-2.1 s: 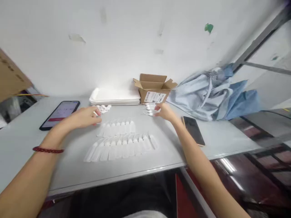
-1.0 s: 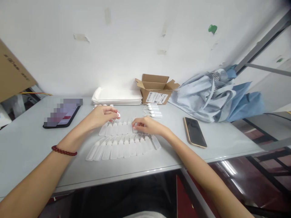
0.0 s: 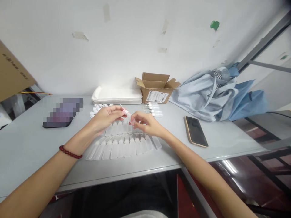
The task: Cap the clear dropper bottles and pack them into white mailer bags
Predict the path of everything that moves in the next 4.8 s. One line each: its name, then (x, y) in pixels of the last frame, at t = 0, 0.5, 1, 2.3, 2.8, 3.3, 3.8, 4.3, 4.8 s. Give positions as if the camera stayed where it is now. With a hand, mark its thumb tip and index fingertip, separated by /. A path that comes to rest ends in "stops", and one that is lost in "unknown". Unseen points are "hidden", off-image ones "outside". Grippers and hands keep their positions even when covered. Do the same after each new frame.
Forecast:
clear dropper bottle: (132, 119) (133, 118) (133, 118) (135, 119) (133, 115) (134, 118) (134, 116) (134, 118) (150, 113)
small white cap: (125, 112) (127, 116) (128, 117) (129, 119) (127, 115) (129, 119) (128, 116) (128, 118) (145, 112)
left hand: (126, 112)/(127, 112) (129, 117)/(129, 118) (130, 115)/(127, 125) (133, 119)/(131, 124) (129, 112)/(129, 122) (130, 116)/(129, 119) (132, 116)/(127, 123) (130, 120)/(128, 121) (103, 114)/(108, 112)
right hand: (133, 124)/(133, 123) (136, 118)/(136, 117) (136, 117)/(137, 115) (135, 115)/(137, 114) (134, 116)/(133, 113) (136, 112)/(133, 116) (136, 114)/(132, 114) (135, 115)/(136, 120) (148, 115)/(146, 113)

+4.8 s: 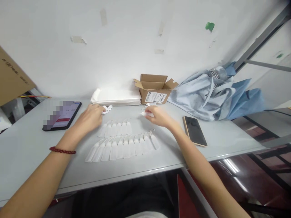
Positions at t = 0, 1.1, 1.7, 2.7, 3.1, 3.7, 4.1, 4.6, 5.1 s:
clear dropper bottle: (149, 114) (158, 119) (160, 122) stops
clear dropper bottle: (129, 128) (129, 128) (130, 129) (130, 122) (131, 122) (131, 121) (133, 121) (131, 121) (133, 119)
small white cap: (144, 113) (154, 117) hidden hidden hidden hidden hidden hidden hidden
small white cap: hidden (100, 114) (117, 114) (125, 115) (125, 115) (127, 114) (126, 118) stops
left hand: (102, 116)/(107, 113) (101, 116)/(103, 116) (120, 117)/(118, 115) (125, 115)/(123, 112) (127, 117)/(125, 113) (129, 117)/(128, 124) (127, 118)/(128, 120) (129, 119)/(128, 124) (128, 116)/(124, 126)
right hand: (147, 116)/(145, 114) (156, 119)/(155, 116) (131, 131)/(127, 130) (131, 125)/(131, 123) (130, 123)/(133, 121) (131, 122)/(133, 119) (131, 122)/(134, 120) (132, 121)/(135, 119) (131, 121)/(132, 116)

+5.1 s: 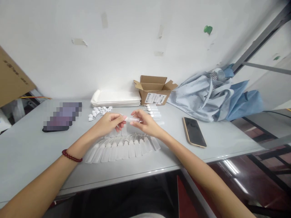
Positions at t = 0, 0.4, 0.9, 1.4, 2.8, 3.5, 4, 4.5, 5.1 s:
clear dropper bottle: (133, 120) (132, 119) (132, 119) (132, 120) (152, 111) (157, 118) stops
clear dropper bottle: (124, 131) (124, 131) (124, 131) (124, 131) (124, 131) (124, 131) (124, 131) (125, 131) (129, 124)
small white cap: (126, 119) (127, 117) (126, 119) (127, 120) (147, 112) (153, 118) stops
left hand: (128, 117)/(124, 127) (129, 119)/(129, 121) (129, 116)/(124, 128) (130, 122)/(128, 122) (120, 116)/(119, 118) (102, 111)/(101, 112) (101, 113)/(103, 113) (104, 117)/(107, 117) (105, 117)/(106, 119)
right hand: (131, 122)/(132, 117) (133, 118)/(132, 120) (132, 119)/(130, 119) (133, 116)/(141, 123) (152, 110)/(150, 114) (161, 118)/(159, 116) (132, 125)/(127, 124) (127, 132)/(123, 131) (131, 127)/(127, 126)

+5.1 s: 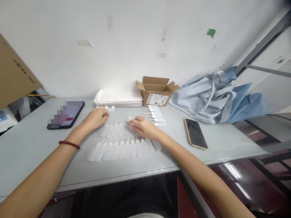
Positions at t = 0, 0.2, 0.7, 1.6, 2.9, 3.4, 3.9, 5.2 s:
clear dropper bottle: (131, 124) (134, 121) (132, 121) (132, 120) (134, 119) (133, 117) (133, 116) (136, 118)
small white cap: (108, 114) (108, 111) (125, 115) (128, 116) (129, 117) (127, 116) (128, 115) (131, 117)
left hand: (107, 117)/(108, 118) (110, 113)/(110, 112) (127, 117)/(125, 115) (127, 117)/(128, 117) (129, 119)/(130, 122) (128, 114)/(124, 122) (130, 117)/(129, 118) (131, 120)/(131, 122)
right hand: (132, 127)/(128, 126) (132, 126)/(130, 124) (133, 128)/(131, 126) (134, 120)/(136, 119) (136, 117)/(138, 118) (134, 119)/(133, 115) (136, 115)/(139, 123) (136, 114)/(143, 122)

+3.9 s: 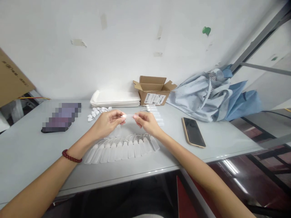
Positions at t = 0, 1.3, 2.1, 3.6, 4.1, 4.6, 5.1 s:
clear dropper bottle: (130, 117) (134, 118) (152, 105) (153, 109) stops
clear dropper bottle: (118, 131) (118, 131) (118, 131) (118, 132) (129, 121) (127, 123) (128, 121)
small white cap: (124, 116) (128, 118) (147, 104) (148, 110) stops
small white cap: hidden hidden hidden (113, 115) (119, 118) (124, 117) (123, 113)
left hand: (127, 118)/(127, 119) (128, 121)/(129, 123) (110, 112)/(111, 113) (114, 119)/(115, 117) (121, 119)/(119, 116) (124, 118)/(124, 116) (124, 116)/(124, 112)
right hand: (133, 115)/(137, 123) (133, 115)/(141, 123) (153, 106)/(151, 103) (122, 135)/(117, 133) (130, 127)/(126, 126) (132, 132)/(127, 133) (133, 124)/(133, 120)

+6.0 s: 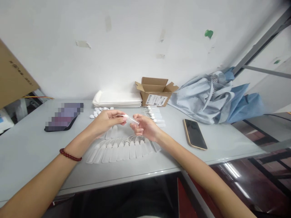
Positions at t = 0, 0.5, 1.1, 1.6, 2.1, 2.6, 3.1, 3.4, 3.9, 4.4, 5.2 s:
clear dropper bottle: (132, 120) (133, 118) (133, 119) (133, 119) (133, 118) (135, 121) (136, 121) (152, 106) (156, 108) stops
clear dropper bottle with white cap: (156, 146) (156, 146) (156, 146) (156, 146) (156, 146) (156, 146) (156, 146) (156, 146) (156, 146) (156, 146) (155, 140)
small white cap: (126, 116) (126, 118) (128, 118) (128, 118) (128, 119) (130, 121) (130, 121) (147, 105) (150, 107) stops
left hand: (127, 119)/(128, 117) (128, 117)/(126, 123) (131, 120)/(129, 120) (131, 120)/(127, 128) (131, 120)/(129, 126) (132, 121)/(128, 130) (132, 122)/(130, 125) (120, 114)/(119, 108) (94, 114)/(97, 112) (92, 118)/(96, 118) (109, 117)/(106, 118)
right hand: (135, 121)/(136, 119) (134, 116)/(132, 116) (136, 114)/(134, 118) (135, 114)/(140, 124) (133, 119)/(132, 117) (136, 116)/(137, 122) (135, 115)/(141, 124) (150, 105)/(149, 105) (157, 108)/(154, 105) (148, 119)/(148, 120) (154, 142)/(161, 142)

